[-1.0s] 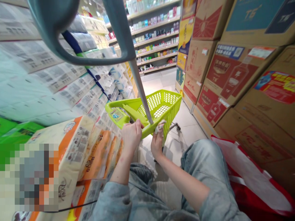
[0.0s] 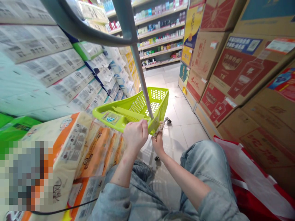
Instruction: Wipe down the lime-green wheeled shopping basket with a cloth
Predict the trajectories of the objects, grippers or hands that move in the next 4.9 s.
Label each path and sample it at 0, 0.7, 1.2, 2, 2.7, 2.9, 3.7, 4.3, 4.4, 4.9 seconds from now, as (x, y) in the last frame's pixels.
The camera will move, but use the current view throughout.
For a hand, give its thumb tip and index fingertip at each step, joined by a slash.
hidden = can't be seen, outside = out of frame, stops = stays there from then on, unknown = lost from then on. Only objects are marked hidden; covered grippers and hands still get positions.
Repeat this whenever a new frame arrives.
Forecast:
grey-white cleaning cloth: (159, 128) (158, 125) (152, 126) (153, 120) (150, 116) (156, 125) (159, 115) (166, 114) (166, 113) (160, 120)
left hand: (145, 121)/(145, 127) (145, 121)/(147, 125) (137, 118)/(135, 107) (133, 117)/(139, 122) (142, 116)/(145, 119) (143, 115)/(146, 119) (137, 114)/(138, 113) (148, 128)/(145, 117) (145, 127)/(142, 115) (133, 117)/(134, 112)
right hand: (153, 135)/(159, 124) (154, 133)/(157, 123) (149, 130)/(147, 117) (150, 125)/(146, 121) (147, 118)/(150, 120) (151, 126)/(151, 121) (157, 117)/(155, 117) (164, 114)/(161, 115) (166, 114)/(162, 114) (142, 119)/(150, 119)

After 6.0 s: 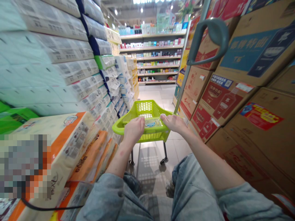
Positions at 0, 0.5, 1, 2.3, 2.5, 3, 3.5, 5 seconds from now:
grey-white cleaning cloth: (174, 121) (177, 123) (168, 120) (169, 114) (168, 115) (163, 114) (159, 119) (169, 114)
left hand: (143, 120)/(144, 120) (138, 121)/(134, 129) (139, 121)/(136, 128) (149, 121)/(145, 128) (147, 122)/(143, 129) (137, 122)/(135, 129) (139, 121)/(138, 128) (146, 122)/(143, 129)
right hand: (162, 116)/(166, 122) (158, 114)/(162, 119) (156, 117)/(157, 116) (169, 111)/(169, 117) (168, 109)/(170, 120) (163, 116)/(161, 114) (144, 119)/(149, 123) (168, 119)/(165, 113)

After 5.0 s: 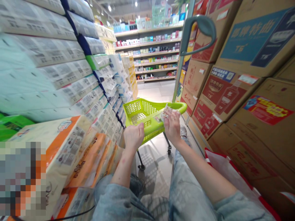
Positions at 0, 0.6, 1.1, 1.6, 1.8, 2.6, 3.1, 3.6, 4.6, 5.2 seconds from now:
lime-green wheeled shopping basket: (148, 118) (148, 119) (148, 119) (148, 119) (148, 118) (149, 119) (149, 122) (147, 122) (143, 122) (141, 122)
grey-white cleaning cloth: (167, 114) (171, 114) (166, 109) (160, 116) (155, 121) (163, 116) (164, 123) (162, 127) (153, 131) (152, 133)
left hand: (142, 123)/(140, 130) (145, 125)/(143, 132) (144, 127)/(142, 134) (144, 125)/(141, 132) (144, 126)/(142, 133) (149, 126)/(146, 126) (136, 124)/(141, 121) (136, 126)/(145, 130) (137, 128)/(145, 129) (139, 128)/(145, 126)
right hand: (165, 119)/(162, 113) (150, 114)/(153, 119) (165, 104)/(168, 114) (159, 115)/(155, 115) (153, 123)/(149, 120) (162, 121)/(157, 117) (153, 124)/(154, 129) (153, 127)/(152, 131) (151, 134)/(150, 136) (145, 138)/(147, 136)

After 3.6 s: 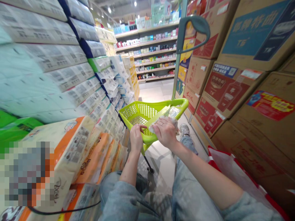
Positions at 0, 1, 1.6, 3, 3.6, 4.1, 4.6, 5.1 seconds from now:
lime-green wheeled shopping basket: (148, 121) (143, 121) (141, 121) (142, 122) (145, 127) stops
grey-white cleaning cloth: (162, 125) (153, 129) (152, 131) (159, 126) (169, 122) (177, 130) (169, 135) (181, 131)
left hand: (137, 125)/(146, 128) (138, 127)/(146, 128) (140, 126)/(146, 125) (148, 130)/(149, 129) (156, 133)/(158, 133) (156, 132)/(158, 133) (152, 129)/(159, 130) (155, 130)/(162, 131)
right hand: (154, 126)/(153, 129) (152, 132)/(151, 134) (146, 136)/(148, 134) (154, 127)/(161, 129) (166, 116)/(172, 124) (171, 133)/(172, 127) (164, 145)/(158, 138) (181, 128)/(181, 122)

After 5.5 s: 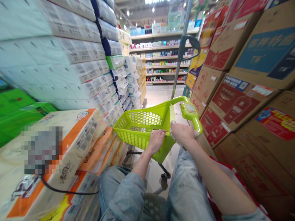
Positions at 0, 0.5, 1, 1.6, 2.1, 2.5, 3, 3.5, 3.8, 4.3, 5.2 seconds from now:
lime-green wheeled shopping basket: (153, 127) (153, 128) (152, 127) (153, 127) (153, 126) (154, 126) (156, 126) (156, 127) (155, 126) (156, 125) (158, 123)
grey-white cleaning cloth: (173, 127) (175, 119) (178, 133) (174, 118) (171, 108) (168, 104) (173, 108) (178, 119) (190, 118) (188, 133) (180, 146)
left hand: (163, 132)/(167, 133) (165, 134)/(167, 132) (165, 135)/(159, 134) (165, 131)/(160, 138) (170, 135)/(163, 139) (170, 137)/(163, 141) (170, 136)/(165, 139) (171, 137)/(165, 138) (171, 134)/(166, 136) (172, 132)/(167, 134) (172, 131)/(166, 134)
right hand: (173, 126)/(174, 129) (171, 117)/(174, 112) (172, 128)/(168, 120) (175, 127)/(173, 118) (174, 117)/(169, 108) (168, 110)/(165, 103) (174, 117)/(171, 108) (178, 123)/(175, 123) (190, 122)/(189, 115) (185, 137)/(187, 134) (180, 147)/(181, 145)

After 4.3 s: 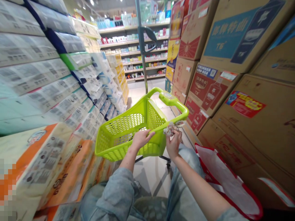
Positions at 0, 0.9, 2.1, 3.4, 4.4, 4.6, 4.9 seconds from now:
grey-white cleaning cloth: (171, 130) (166, 144) (164, 142) (152, 137) (158, 131) (151, 135) (155, 132)
left hand: (154, 132)/(151, 135) (155, 131)/(150, 135) (152, 127)/(150, 132) (145, 132)/(144, 138) stops
right hand: (168, 134)/(169, 132) (166, 145)/(167, 142) (164, 143)/(164, 140) (150, 140)/(149, 136) (157, 131)/(157, 128) (149, 138)/(147, 134) (154, 134)/(152, 131)

